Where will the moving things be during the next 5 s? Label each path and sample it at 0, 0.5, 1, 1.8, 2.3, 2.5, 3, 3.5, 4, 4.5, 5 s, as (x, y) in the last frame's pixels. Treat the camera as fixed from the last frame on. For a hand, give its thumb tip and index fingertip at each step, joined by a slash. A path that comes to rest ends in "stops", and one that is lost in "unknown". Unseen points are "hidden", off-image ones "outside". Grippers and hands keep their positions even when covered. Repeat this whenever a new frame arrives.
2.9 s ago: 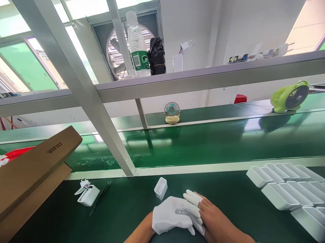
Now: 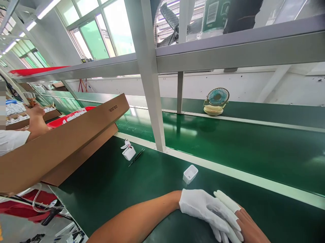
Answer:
left hand: (226, 232)/(241, 235) (227, 233)/(241, 237) (226, 237)/(242, 242) outside outside outside outside outside (224, 228)/(238, 236) (232, 232)/(245, 236) (229, 218)/(209, 218)

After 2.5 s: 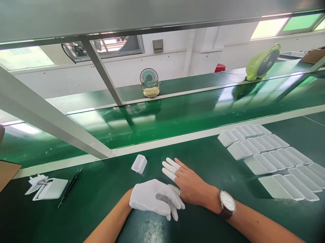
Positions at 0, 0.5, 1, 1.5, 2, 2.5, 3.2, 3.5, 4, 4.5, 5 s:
left hand: (172, 215)/(182, 209) (171, 217)/(182, 209) (168, 219)/(183, 208) (165, 201)/(177, 195) (169, 199)/(181, 191) (167, 190)/(156, 199) (165, 190)/(153, 201) (165, 191)/(171, 191) (167, 194)/(167, 196) (167, 194)/(172, 192) (168, 192)/(173, 190)
right hand: (171, 184)/(162, 169) (175, 184)/(163, 169) (173, 190)/(161, 179) (172, 194)/(161, 180) (172, 190)/(160, 180) (174, 185)/(163, 179) (173, 187)/(171, 189) (175, 184)/(164, 174) (175, 183)/(162, 179) (176, 185)/(162, 184) (176, 184)/(164, 177)

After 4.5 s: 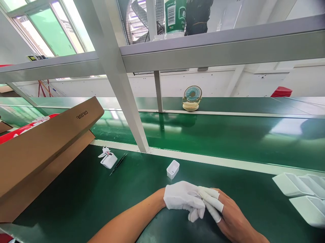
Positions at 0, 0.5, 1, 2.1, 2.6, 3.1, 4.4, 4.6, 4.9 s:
left hand: (205, 208)/(207, 209) (205, 206)/(208, 208) (204, 201)/(209, 204) (203, 210)/(206, 213) (205, 214)/(208, 216) (207, 218)/(215, 217) (207, 228)/(223, 226) stops
right hand: (211, 205)/(198, 195) (211, 204)/(201, 190) (210, 204)/(200, 190) (209, 200)/(199, 185) (210, 204)/(196, 190) (208, 206)/(194, 195) (203, 207)/(194, 187) stops

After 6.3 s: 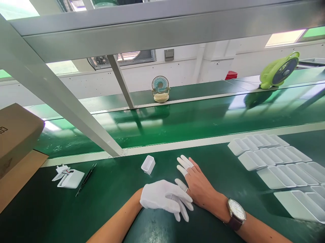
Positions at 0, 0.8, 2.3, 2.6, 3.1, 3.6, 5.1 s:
right hand: (181, 178)/(176, 169) (179, 180)/(173, 171) (181, 180)/(173, 173) (182, 184)/(174, 179) (180, 187)/(174, 182) (180, 187)/(173, 181) (185, 186)/(172, 179)

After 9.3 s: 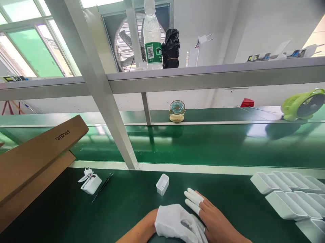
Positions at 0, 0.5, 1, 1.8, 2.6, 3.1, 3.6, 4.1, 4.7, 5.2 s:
left hand: (193, 241)/(196, 236) outside outside outside outside outside outside outside outside outside
right hand: (206, 220)/(188, 213) (208, 221)/(186, 205) (206, 219)/(186, 203) (207, 221)/(186, 204) (208, 222)/(186, 202) (208, 222)/(186, 204) (210, 224)/(185, 202) (209, 223)/(186, 204) (209, 223)/(188, 207) (209, 221)/(189, 209)

